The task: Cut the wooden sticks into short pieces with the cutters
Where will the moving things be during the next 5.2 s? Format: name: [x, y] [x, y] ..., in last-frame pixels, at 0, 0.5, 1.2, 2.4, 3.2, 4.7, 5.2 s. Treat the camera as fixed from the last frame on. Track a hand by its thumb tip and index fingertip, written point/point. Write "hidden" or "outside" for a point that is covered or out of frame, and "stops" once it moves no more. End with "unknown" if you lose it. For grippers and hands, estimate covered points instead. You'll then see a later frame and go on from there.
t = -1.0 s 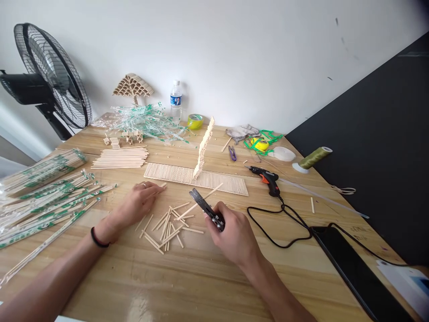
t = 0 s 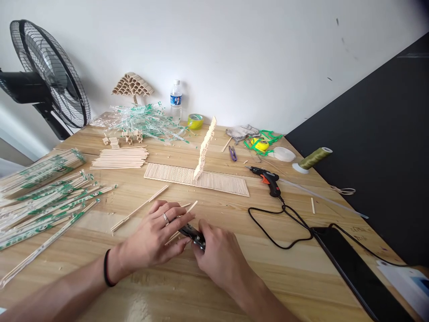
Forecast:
grey metal cutters: [192, 233] [192, 233] [188, 224] [212, 222] [219, 212] [216, 220] [218, 218]
small bundle of wooden sticks: [139, 209] [139, 209] [139, 209] [153, 201] [179, 216] stops
thin wooden stick: [182, 221] [182, 221] [166, 232] hidden hidden hidden hidden
left hand: [188, 236]/[195, 217] [187, 236]/[196, 218] [173, 213]/[180, 200] [167, 204]/[168, 201] [176, 218]/[180, 216] [176, 220]/[182, 222] [176, 222]/[184, 221]
right hand: [196, 241]/[197, 236] [195, 240]/[196, 236] [199, 235]/[200, 235] [207, 225]/[210, 234] [205, 216]/[209, 226] [205, 224]/[207, 230] [204, 221]/[206, 225]

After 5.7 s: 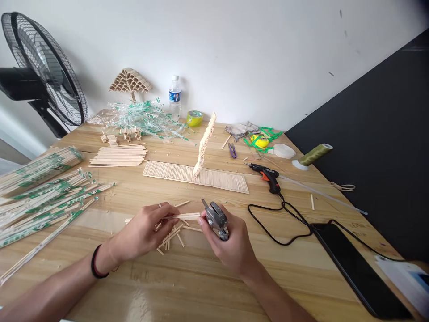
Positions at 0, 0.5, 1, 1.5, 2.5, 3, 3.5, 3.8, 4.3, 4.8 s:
grey metal cutters: [216, 219] [220, 214] [214, 217] [212, 214] [211, 219] [204, 218] [200, 219] [199, 219] [200, 217] [218, 210]
small bundle of wooden sticks: [178, 216] [178, 216] [178, 217] [176, 212] [174, 218] [172, 214] [170, 221] [168, 222] [170, 224] [178, 219]
left hand: [176, 218]/[181, 219] [175, 218]/[179, 218] [174, 219]/[179, 219] [175, 214]/[177, 215] [177, 220]/[176, 221] [172, 217]/[172, 219] [174, 222]/[177, 224] [174, 224]/[177, 226] [172, 224]/[174, 229] [177, 220]/[177, 225]
right hand: [203, 222]/[205, 223] [205, 217]/[205, 223] [203, 221]/[201, 218] [203, 219]/[200, 216] [202, 223]/[198, 222] [211, 222]/[205, 206] [210, 222]/[202, 206] [213, 220]/[204, 213] [212, 219]/[206, 222] [207, 214]/[210, 221]

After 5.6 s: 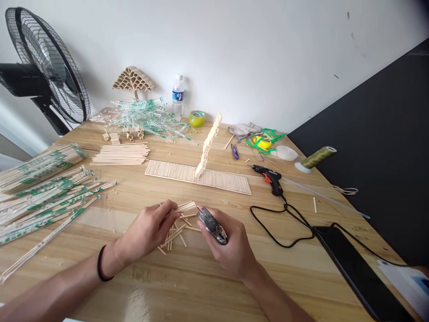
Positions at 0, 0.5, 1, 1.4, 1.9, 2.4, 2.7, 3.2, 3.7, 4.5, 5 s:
grey metal cutters: [212, 225] [211, 226] [218, 217] [199, 221] [200, 221] [200, 221] [201, 222] [204, 240] [204, 255] [264, 193] [264, 194]
small bundle of wooden sticks: [176, 210] [173, 208] [137, 180] [110, 162] [123, 172] [129, 179] [144, 189] [171, 227] [170, 236] [152, 201] [152, 209]
long wooden stick: hidden hidden hidden hidden [133, 170] [138, 183] [156, 194] [175, 227] [173, 237] [204, 195] [202, 201]
thin wooden stick: hidden hidden hidden hidden hidden [107, 179] [121, 185] [129, 188] stops
left hand: [177, 213]/[176, 216] [176, 211]/[175, 212] [154, 185]/[153, 180] [123, 170]/[122, 165] [129, 173]/[132, 172] [137, 180]/[137, 181] [151, 194]/[154, 197] [171, 220]/[184, 228] [173, 225]/[185, 230] [166, 199]/[161, 204] [169, 203]/[167, 212]
right hand: [205, 226]/[196, 211] [204, 227]/[195, 211] [207, 220]/[203, 219] [209, 229]/[197, 219] [210, 229]/[199, 220] [210, 229]/[200, 219] [211, 229]/[199, 220] [204, 236]/[192, 220] [195, 243]/[189, 237] [233, 194]/[236, 199] [233, 194]/[236, 198]

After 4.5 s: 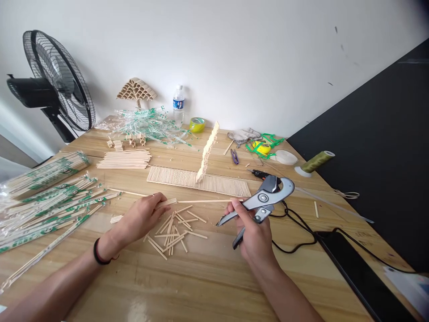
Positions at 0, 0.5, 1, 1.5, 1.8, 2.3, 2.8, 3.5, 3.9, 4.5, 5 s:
grey metal cutters: [263, 199] [263, 200] [258, 201] [252, 201] [253, 201] [208, 222] [200, 235] [201, 235] [201, 238] [201, 226] [201, 223]
small bundle of wooden sticks: [154, 207] [154, 215] [156, 215] [157, 215] [153, 212] [164, 219] [166, 228] [166, 230] [166, 232] stops
long wooden stick: [204, 201] [203, 207] [203, 208] [202, 208] [198, 196] [220, 210] [231, 227] [237, 224] [237, 229] [221, 206] [212, 198]
left hand: [167, 205]/[163, 210] [171, 209]/[169, 218] [172, 213]/[170, 222] [170, 214]/[174, 219] [167, 207]/[168, 216] [172, 221]/[182, 218] [177, 232]/[190, 224] [175, 234]/[192, 220] [179, 237]/[197, 225] [181, 232]/[186, 241] [183, 226]/[192, 220]
right hand: [232, 199]/[236, 205] [232, 200]/[236, 204] [229, 203]/[232, 207] [225, 203]/[225, 209] [229, 203]/[225, 208] [212, 226]/[204, 211] [209, 234]/[197, 214] [202, 228]/[196, 210] [200, 228]/[197, 213] [206, 230]/[203, 230] [210, 230]/[204, 222]

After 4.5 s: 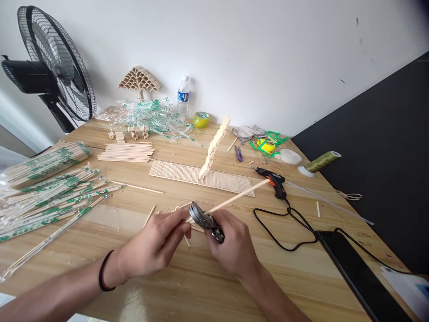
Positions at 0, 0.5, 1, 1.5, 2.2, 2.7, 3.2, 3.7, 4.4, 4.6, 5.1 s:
grey metal cutters: [204, 221] [205, 218] [205, 224] [206, 229] [205, 231] [201, 224] [206, 218] [193, 230] [193, 231] [197, 222] [209, 227]
small bundle of wooden sticks: [171, 228] [171, 228] [172, 231] [174, 228] [175, 233] [172, 231] [156, 204] [145, 211] stops
long wooden stick: [227, 202] [218, 194] [227, 202] [231, 205] [237, 216] [231, 210] [211, 198] [201, 202] [197, 198] [176, 173] [207, 219]
left hand: [186, 227]/[191, 236] [188, 221]/[197, 216] [188, 226]/[201, 221] [185, 227]/[199, 218] [185, 234]/[203, 226] [185, 226]/[188, 239] [169, 197]/[175, 193] [191, 232]/[205, 216] [188, 223]/[197, 210] [174, 199]/[181, 193] [187, 226]/[198, 234]
right hand: [210, 225]/[207, 225] [213, 225]/[208, 217] [210, 226]/[205, 217] [216, 234]/[203, 217] [212, 234]/[202, 217] [209, 230]/[204, 227] [210, 225]/[211, 228] [199, 241]/[199, 235] [200, 238]/[199, 234] [206, 232]/[206, 229] [210, 232]/[199, 213]

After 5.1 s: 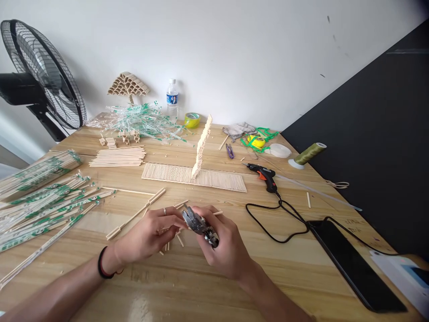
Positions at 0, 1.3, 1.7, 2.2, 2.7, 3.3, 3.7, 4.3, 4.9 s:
grey metal cutters: [199, 225] [223, 213] [208, 230] [211, 226] [200, 240] [198, 243] [200, 239] [216, 214] [195, 228]
small bundle of wooden sticks: [135, 214] [160, 220] [162, 222] [161, 211] [161, 217] [163, 223] [161, 212] [161, 219] [164, 223]
long wooden stick: [198, 218] [192, 213] [195, 217] [188, 197] [195, 206] [198, 214] [189, 201] [192, 210] [196, 217]
left hand: [178, 227]/[189, 234] [176, 220]/[178, 217] [178, 226]/[187, 222] [170, 211]/[173, 214] [173, 219]/[180, 222] [176, 222]/[180, 221] [171, 210]/[179, 206] [172, 216]/[178, 217] [173, 225]/[182, 220]
right hand: [201, 231]/[188, 212] [205, 218]/[199, 206] [198, 232]/[191, 202] [208, 228]/[200, 203] [203, 239]/[188, 210] [201, 240]/[183, 212] [204, 238]/[192, 202] [211, 213]/[208, 202] [203, 227]/[193, 205]

